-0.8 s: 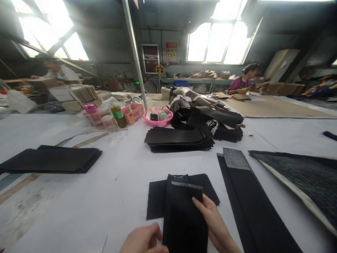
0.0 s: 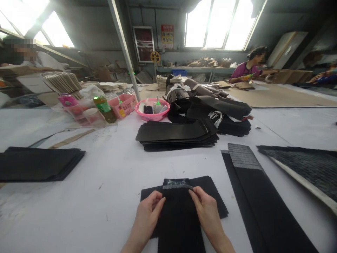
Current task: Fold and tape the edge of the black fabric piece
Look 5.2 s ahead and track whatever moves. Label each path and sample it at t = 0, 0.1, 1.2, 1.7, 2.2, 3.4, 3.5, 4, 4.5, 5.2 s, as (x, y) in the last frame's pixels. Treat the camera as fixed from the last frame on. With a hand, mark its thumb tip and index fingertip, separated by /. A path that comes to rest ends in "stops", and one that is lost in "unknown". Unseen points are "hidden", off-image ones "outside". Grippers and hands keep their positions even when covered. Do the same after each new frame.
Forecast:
black fabric strip with taped edge: (180, 220) (179, 217) (179, 212) (178, 211) (178, 210) (179, 208) (179, 207) (179, 207) (178, 209) (178, 213)
left hand: (165, 198)/(164, 203) (164, 196)/(164, 202) (166, 189)/(163, 200) stops
right hand: (191, 190)/(193, 199) (192, 189)/(193, 199) (190, 187)/(192, 194) (189, 187)/(191, 193) (190, 186)/(192, 190) (190, 186)/(192, 188) (190, 187)/(192, 188) (189, 186)/(193, 192) stops

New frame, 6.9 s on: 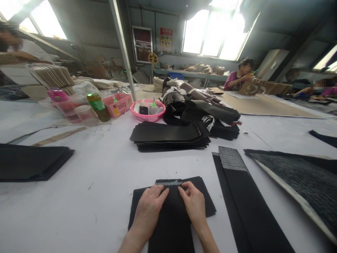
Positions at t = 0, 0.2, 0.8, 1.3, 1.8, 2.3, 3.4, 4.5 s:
black fabric strip with taped edge: (171, 219) (170, 218) (171, 219) (176, 221) (178, 219) (178, 219) (178, 215) (179, 215)
left hand: (160, 197)/(169, 189) (161, 197)/(169, 189) (163, 195)/(169, 193) (183, 186)/(176, 187) (182, 187)/(177, 187) (178, 187)/(177, 189) (177, 185)/(176, 191) (177, 189)/(179, 189)
right hand: (181, 187)/(182, 189) (181, 188)/(181, 186) (184, 184)/(180, 187) (188, 188)/(181, 186) (188, 188)/(181, 185) (188, 188)/(181, 185) (182, 187)/(182, 192) (182, 188)/(184, 194)

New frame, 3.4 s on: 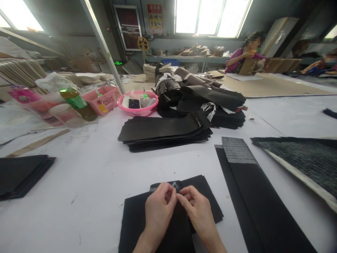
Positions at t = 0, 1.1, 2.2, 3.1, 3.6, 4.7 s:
black fabric strip with taped edge: (177, 228) (179, 226) (170, 246) (167, 248) outside outside
left hand: (175, 190)/(174, 197) (175, 194)/(178, 193) (155, 211)/(164, 196) (147, 211)/(149, 202) outside outside
right hand: (180, 193)/(182, 197) (182, 191)/(184, 199) (183, 192)/(181, 190) (178, 196)/(174, 194) (182, 211)/(179, 204) unknown

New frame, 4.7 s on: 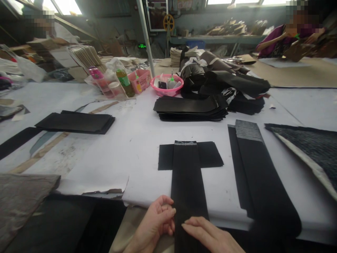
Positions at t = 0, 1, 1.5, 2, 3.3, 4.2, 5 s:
black fabric strip with taped edge: (189, 195) hidden hidden (198, 167) (193, 170) (193, 169) (198, 167)
left hand: (176, 207)/(171, 203) (182, 170)/(189, 159) (190, 167)/(186, 151) (182, 164)/(188, 150) (177, 163)/(184, 149) (181, 146)/(179, 152) (182, 152)/(184, 152)

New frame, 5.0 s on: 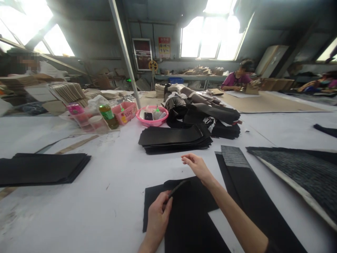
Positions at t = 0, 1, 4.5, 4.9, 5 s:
black fabric strip with taped edge: (193, 219) (187, 216) (195, 231) (184, 217) (184, 215)
left hand: (172, 198)/(174, 197) (173, 190)/(172, 194) unknown
right hand: (184, 159)/(180, 160) (186, 207)/(185, 194) (200, 190)/(196, 190) (192, 191)/(190, 195) (192, 191)/(189, 195)

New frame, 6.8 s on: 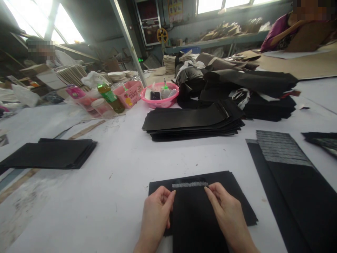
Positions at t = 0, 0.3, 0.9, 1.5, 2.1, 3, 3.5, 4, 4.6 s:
black fabric strip with taped edge: (195, 221) (195, 221) (194, 215) (195, 216) (195, 218) (195, 223) (196, 226) (196, 227) (197, 230)

